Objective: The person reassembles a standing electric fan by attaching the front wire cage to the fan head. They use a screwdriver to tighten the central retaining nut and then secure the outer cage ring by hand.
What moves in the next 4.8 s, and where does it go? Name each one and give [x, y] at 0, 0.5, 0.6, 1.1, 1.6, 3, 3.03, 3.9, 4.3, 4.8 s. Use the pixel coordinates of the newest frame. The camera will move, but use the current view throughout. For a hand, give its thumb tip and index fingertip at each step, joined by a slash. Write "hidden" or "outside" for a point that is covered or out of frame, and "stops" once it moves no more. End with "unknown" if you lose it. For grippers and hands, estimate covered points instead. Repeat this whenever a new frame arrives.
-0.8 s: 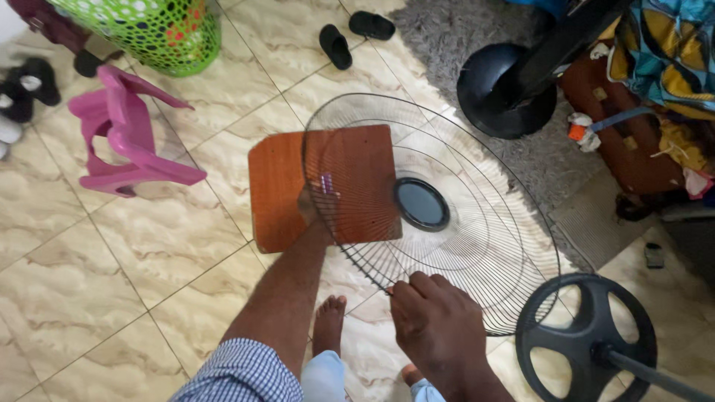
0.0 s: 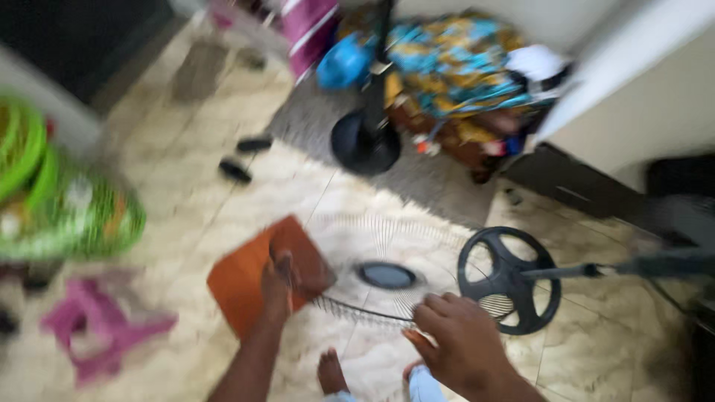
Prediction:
black wire front fan cage: [385, 274] outside outside outside outside outside outside outside outside outside
left hand: [275, 259]/[284, 257] [435, 268]/[455, 272] [473, 270]/[494, 279] [529, 287]/[537, 319] [530, 279]/[557, 286] [534, 258]/[560, 268] [534, 258]/[560, 268] [548, 246]/[575, 255] [562, 250]/[582, 259] [563, 250]/[586, 260]
right hand: [405, 336]/[422, 327] outside outside unknown

